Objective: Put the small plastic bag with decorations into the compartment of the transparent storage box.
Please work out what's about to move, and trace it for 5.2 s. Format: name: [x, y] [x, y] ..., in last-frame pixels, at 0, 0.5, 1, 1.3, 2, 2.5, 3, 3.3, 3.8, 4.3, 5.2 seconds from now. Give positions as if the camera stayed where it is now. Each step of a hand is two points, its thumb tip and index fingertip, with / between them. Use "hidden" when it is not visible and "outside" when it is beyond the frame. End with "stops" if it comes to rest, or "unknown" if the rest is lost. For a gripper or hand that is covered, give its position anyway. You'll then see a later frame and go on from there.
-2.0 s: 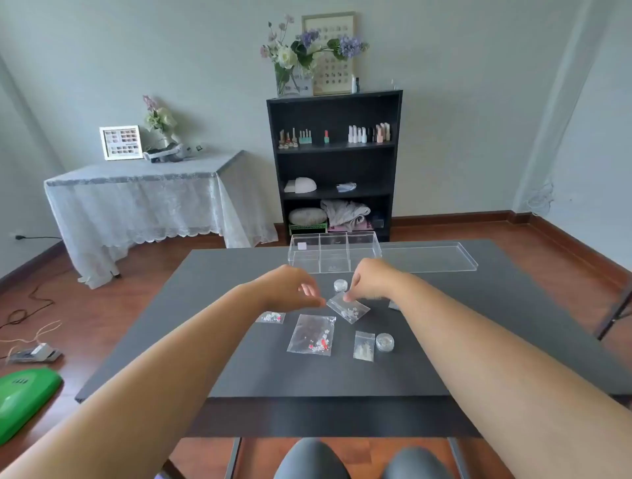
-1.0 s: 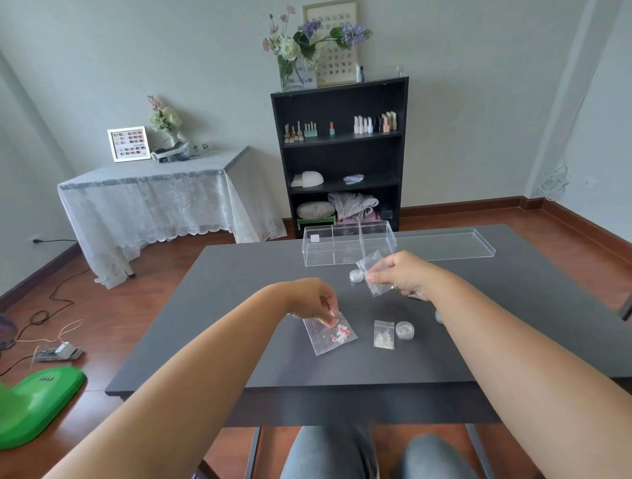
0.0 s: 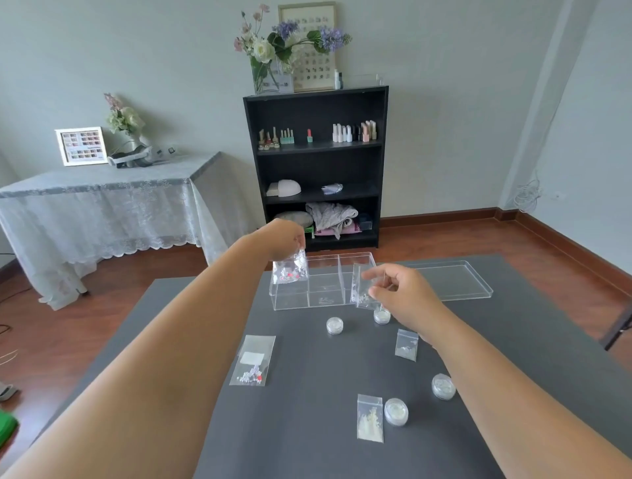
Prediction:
large plastic bag with red and white decorations: [289, 267] [290, 287] [288, 294] [288, 294] [288, 294] [288, 294] hidden hidden hidden hidden hidden
plastic bag with silver decorations: [365, 286] [352, 277] [309, 251] [284, 275] [286, 284] hidden hidden hidden hidden hidden hidden
white-labeled plastic bag with beads: [253, 360] [253, 360] [253, 360] [253, 360] [259, 336] [288, 262] [292, 293] stops
small zip bag with gray decorations: [407, 345] [407, 345] [407, 345] [407, 345] [407, 345] [407, 345] [407, 345] [407, 345] [407, 345] [416, 344] [325, 268]
small zip bag with pale decorations: [452, 342] [452, 342] [452, 342] [452, 342] [452, 342] [452, 342] [452, 342] [452, 342] [452, 342] [446, 344] [421, 312]
left hand: [292, 238]/[300, 248] [297, 274]/[299, 258] [276, 263]/[275, 259] [260, 306]/[254, 305] [268, 339]/[262, 311] [283, 248]/[292, 239] [287, 275]/[292, 257] [324, 284]/[332, 277] [385, 347]/[388, 337] [413, 350]/[418, 346] [321, 254]/[332, 258]
right hand: [372, 288]/[361, 277] [359, 279]/[355, 256] [324, 245]/[316, 232] [292, 261]/[285, 256] [318, 258]/[317, 253] [335, 273]/[330, 267] [336, 274]/[330, 270] [364, 263]/[356, 257] [441, 333]/[450, 319] [441, 355]/[452, 346] [422, 315]/[425, 303]

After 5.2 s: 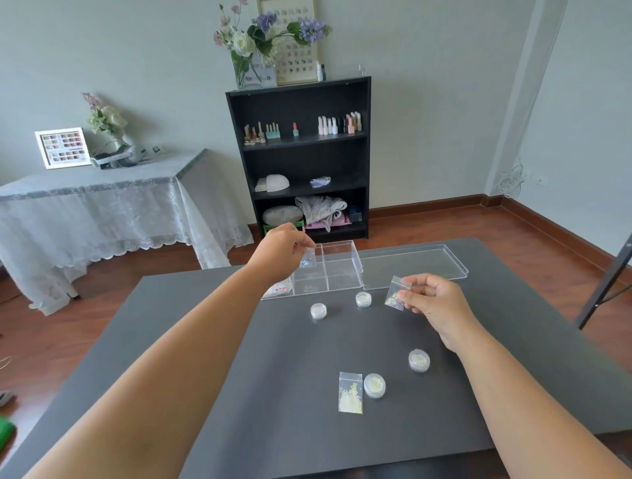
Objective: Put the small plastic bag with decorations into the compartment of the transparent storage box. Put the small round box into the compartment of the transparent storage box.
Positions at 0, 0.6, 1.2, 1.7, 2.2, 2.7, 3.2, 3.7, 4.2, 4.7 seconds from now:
small zip bag with gray decorations: [307, 257] [302, 283] [302, 283] hidden hidden hidden hidden hidden hidden hidden
small zip bag with pale decorations: [398, 293] [394, 284] [309, 267] [305, 285] [305, 285] [305, 285] [305, 285] hidden hidden hidden
small zip bag with cream decorations: [351, 393] [351, 393] [351, 393] [351, 393] [351, 393] [347, 388] [316, 249] [315, 278] [311, 282] [311, 282]
left hand: [302, 244]/[314, 247] [303, 256]/[309, 265] [287, 276]/[292, 262] [287, 284]/[290, 264] [287, 285]/[289, 263] [288, 285]/[289, 263] [286, 284]/[288, 263] [285, 284]/[289, 265] [286, 288]/[288, 266] [324, 313]/[328, 299]
right hand: [400, 297]/[402, 285] [395, 285]/[394, 270] [313, 253]/[305, 259] [305, 260]/[299, 261] [343, 382]/[347, 362] [349, 375]/[349, 375] [322, 240]/[319, 239] [316, 264]/[307, 266] [317, 258]/[307, 258] [368, 289]/[358, 292]

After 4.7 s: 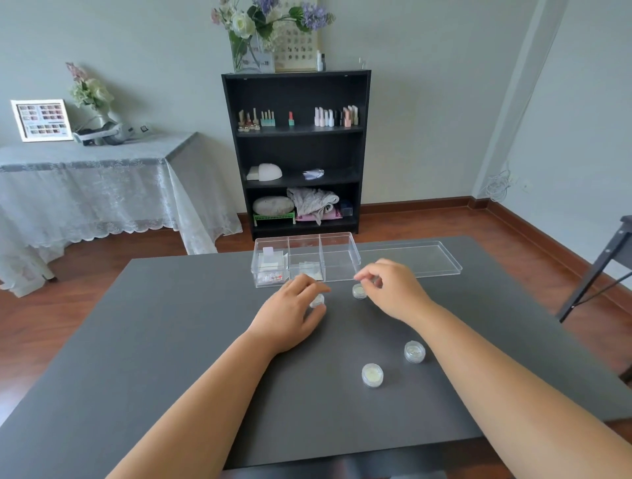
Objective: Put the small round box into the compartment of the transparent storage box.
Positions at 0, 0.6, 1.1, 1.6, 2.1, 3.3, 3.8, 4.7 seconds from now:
small round clear box: [317, 300] [326, 282] [337, 251] [331, 268] stops
small round clear box: [359, 290] [366, 294] [376, 270] [381, 269] [357, 238] [344, 270] stops
small round clear box: [372, 374] [372, 374] [372, 374] [372, 374] [372, 374] [372, 374] [372, 374] [330, 252]
small round clear box: [415, 352] [415, 352] [415, 352] [415, 352] [415, 352] [415, 352] [413, 350] [396, 305]
left hand: [322, 303]/[326, 289] [331, 289]/[331, 274] [344, 253]/[338, 246] [341, 276]/[332, 263] [337, 255]/[343, 249] [344, 284]/[345, 265] [378, 395]/[385, 364] [334, 251]/[335, 249]
right hand: [366, 281]/[356, 283] [363, 300]/[367, 302] [373, 277]/[372, 268] [374, 274]/[377, 268] [355, 241]/[353, 237] [367, 244]/[362, 252] [409, 364]/[394, 336] [390, 310]/[394, 302]

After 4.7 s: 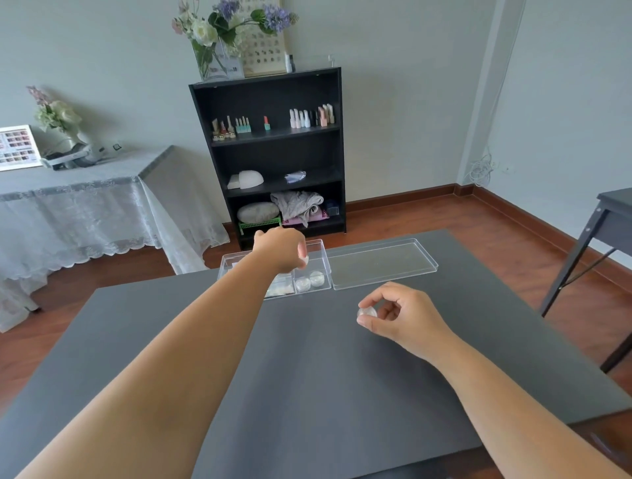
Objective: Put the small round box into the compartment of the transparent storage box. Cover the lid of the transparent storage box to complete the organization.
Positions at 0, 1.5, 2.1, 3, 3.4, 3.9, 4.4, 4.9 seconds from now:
small round clear box: [300, 262] [301, 274] stops
small round clear box: [367, 314] [312, 260] [316, 268] stops
transparent rectangular lid: [381, 264] [381, 264] [381, 264] [379, 263] [387, 267] [406, 273] [317, 257] [260, 251]
left hand: [304, 261]/[304, 259] [280, 268]/[276, 256] [280, 266]/[277, 256] [351, 289]/[347, 279] [354, 286]/[362, 283] [360, 271]/[365, 277] [250, 268]/[241, 255] [225, 282]/[197, 258]
right hand: [360, 321]/[363, 313] [307, 265]/[306, 254] [307, 261]/[311, 260] [433, 258]/[425, 253] [446, 263]/[439, 255] [441, 275]/[440, 256] [373, 253]/[378, 241] [310, 269]/[323, 235]

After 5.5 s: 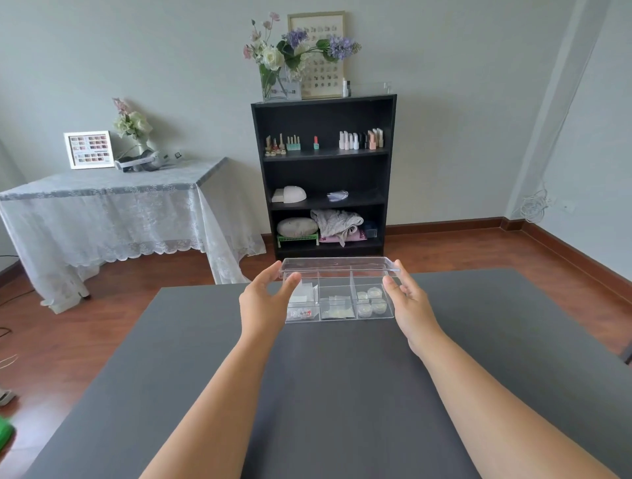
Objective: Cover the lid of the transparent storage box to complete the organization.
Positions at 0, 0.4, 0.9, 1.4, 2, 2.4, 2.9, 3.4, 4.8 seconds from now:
transparent rectangular lid: [339, 269] [337, 272] [336, 277] [340, 287] [341, 290] [347, 296] stops
left hand: [297, 271]/[280, 261] [294, 275]/[276, 266] [293, 291]/[275, 278] [304, 315]/[283, 289] [302, 314]/[293, 297] [313, 318]/[307, 288] [325, 329]/[318, 294] [324, 331]/[339, 303] [309, 310]/[342, 279]
right hand: [383, 275]/[391, 257] [381, 278]/[387, 259] [385, 288]/[392, 268] [382, 311]/[397, 279] [383, 310]/[398, 281] [381, 315]/[379, 288] [382, 330]/[373, 305] [393, 324]/[384, 300] [401, 300]/[384, 277]

